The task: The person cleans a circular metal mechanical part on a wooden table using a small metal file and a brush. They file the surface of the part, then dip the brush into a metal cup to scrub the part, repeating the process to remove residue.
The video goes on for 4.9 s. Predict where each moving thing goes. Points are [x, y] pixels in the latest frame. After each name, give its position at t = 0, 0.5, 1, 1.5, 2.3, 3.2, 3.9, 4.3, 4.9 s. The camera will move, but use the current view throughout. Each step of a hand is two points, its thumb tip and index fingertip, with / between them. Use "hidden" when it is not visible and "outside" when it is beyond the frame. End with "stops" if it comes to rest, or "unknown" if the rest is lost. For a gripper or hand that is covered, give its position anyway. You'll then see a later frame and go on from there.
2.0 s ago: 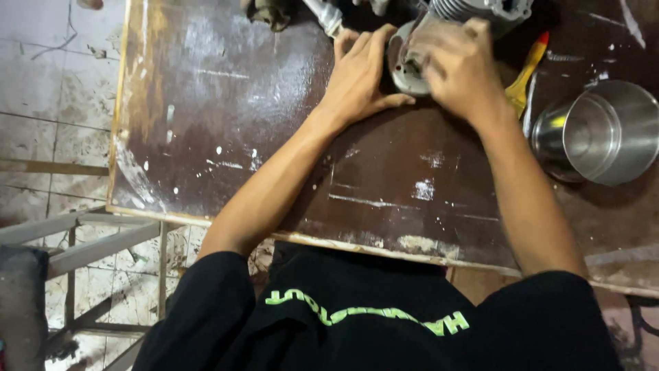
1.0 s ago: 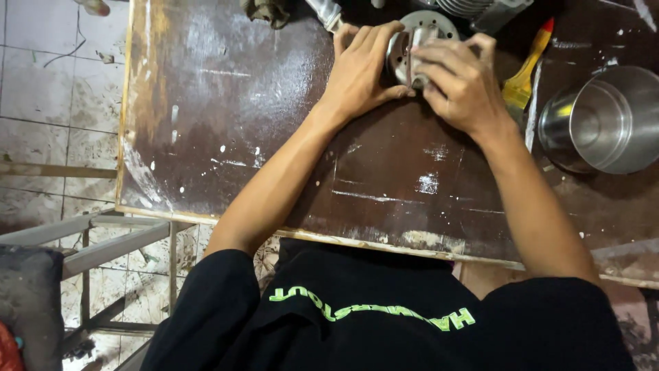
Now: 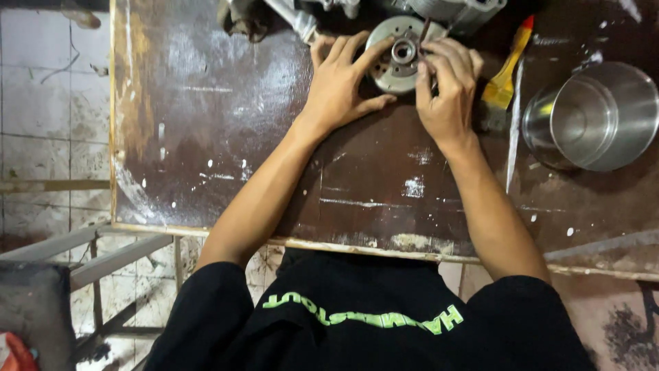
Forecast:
small flat file: [424, 41] [421, 58] [420, 64] [423, 44] [418, 55] [413, 78] [405, 82] [413, 68] [412, 63]
right hand: [420, 65]/[425, 61] [415, 75]/[421, 57] [406, 88]/[418, 66] [424, 76]/[424, 59] [414, 80]/[420, 47] [389, 105]/[410, 70] [402, 100]/[412, 74] [386, 101]/[415, 66] [400, 90]/[414, 70]

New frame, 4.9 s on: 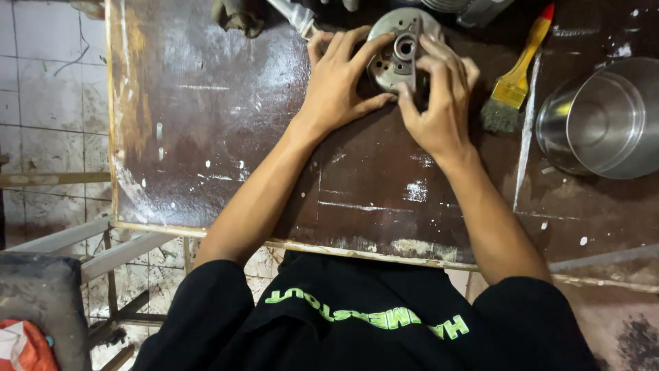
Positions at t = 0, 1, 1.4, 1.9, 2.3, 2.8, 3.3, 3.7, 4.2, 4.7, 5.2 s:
round metal flywheel: [404, 49] [402, 49] [402, 52] [404, 50] [403, 47] [404, 51] [405, 49] [405, 48] [408, 48] [421, 44] [422, 42]
small flat file: [418, 56] [423, 44] [424, 53] [422, 41] [428, 50] [423, 49] [425, 59] [422, 57] [417, 60] [414, 68] [404, 69]
left hand: [391, 100]/[390, 34] [392, 98]/[388, 31] [392, 102]/[388, 34] [395, 99]/[389, 32] [393, 100]/[388, 29] [392, 101]/[377, 26] [392, 100]/[378, 19] [390, 100]/[379, 20] [396, 98]/[383, 18] [390, 95]/[388, 17] [393, 94]/[392, 17]
right hand: [405, 84]/[419, 63] [437, 71]/[427, 42] [425, 81]/[433, 42] [431, 69]/[433, 48] [435, 80]/[435, 55] [426, 72]/[429, 45] [420, 90]/[431, 60] [406, 101]/[432, 59] [425, 84]/[426, 43] [390, 99]/[408, 69] [387, 104]/[398, 60]

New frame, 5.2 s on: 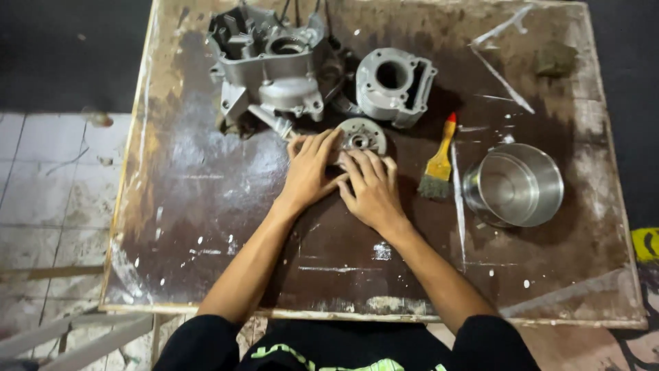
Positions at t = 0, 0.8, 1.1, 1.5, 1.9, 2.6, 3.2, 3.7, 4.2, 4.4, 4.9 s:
small flat file: [350, 160] [358, 160] [347, 160] [350, 161] [353, 161] [350, 163] [356, 156] [346, 161] [368, 139] [365, 145] [361, 136]
right hand: [341, 185]/[344, 154] [355, 172]/[365, 153] [363, 169]/[359, 154] [356, 172]/[356, 156] [354, 172]/[359, 157] [350, 174]/[353, 159] [352, 168]/[359, 153] [341, 179]/[347, 161] [360, 164]/[368, 154] [353, 167]/[368, 144] [363, 157]/[367, 126]

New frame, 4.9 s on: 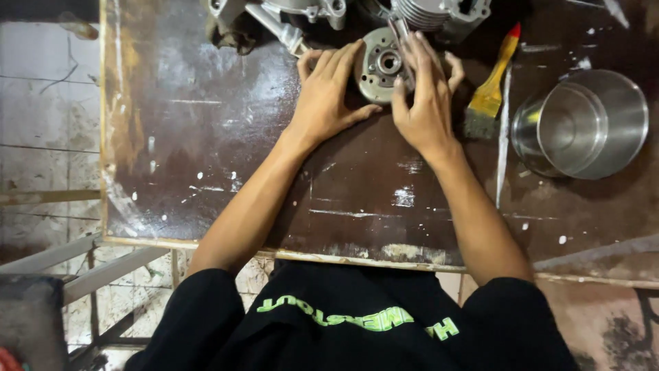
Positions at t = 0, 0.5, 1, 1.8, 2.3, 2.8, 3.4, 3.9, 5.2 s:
small flat file: [403, 52] [404, 58] [406, 55] [402, 56] [395, 47] [403, 66] [401, 58] [377, 91] [383, 88]
right hand: [400, 82]/[414, 36] [381, 102]/[418, 45] [377, 106]/[418, 43] [376, 117]/[409, 50] [377, 114]/[404, 49] [377, 117]/[407, 69] [395, 93]/[405, 49] [365, 119]/[382, 88] [388, 95]/[392, 82]

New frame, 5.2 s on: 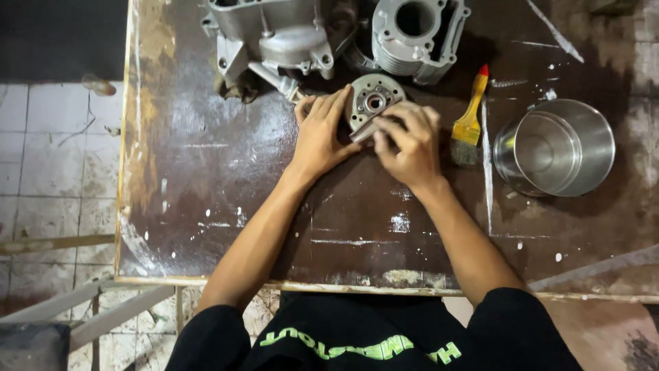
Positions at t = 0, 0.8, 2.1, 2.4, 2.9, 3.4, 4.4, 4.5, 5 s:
small flat file: [371, 126] [366, 129] [375, 120] [371, 122] [393, 105] [385, 110] [398, 102] [372, 116] [388, 113]
right hand: [376, 132]/[378, 120] [356, 163]/[361, 135] [365, 151]/[374, 131] [357, 155]/[365, 132] [370, 134]/[384, 111] [368, 140]/[377, 124] [356, 153]/[372, 125] [345, 168]/[357, 134] [363, 143]/[370, 127]

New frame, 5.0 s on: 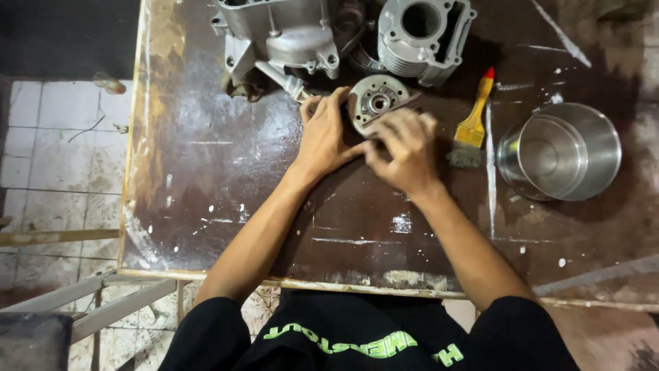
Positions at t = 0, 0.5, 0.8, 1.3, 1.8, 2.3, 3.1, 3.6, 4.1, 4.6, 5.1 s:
small flat file: [393, 113] [399, 103] [393, 109] [373, 121] [400, 101] [399, 104] [388, 116] [396, 101] stops
left hand: [372, 149]/[342, 87] [370, 147]/[343, 86] [369, 146]/[342, 86] [367, 142]/[344, 86] [371, 146]/[355, 90] [370, 147]/[364, 96] [368, 143]/[364, 92] [368, 146]/[364, 96] [370, 145]/[366, 95] [373, 141]/[367, 90] [373, 143]/[368, 96]
right hand: [367, 144]/[375, 128] [392, 121]/[395, 113] [381, 128]/[384, 118] [365, 150]/[365, 135] [385, 126]/[397, 117] [378, 130]/[400, 95] [363, 144]/[390, 105] [367, 136]/[399, 88] [364, 149]/[401, 87] [376, 144]/[398, 80] [374, 146]/[395, 83]

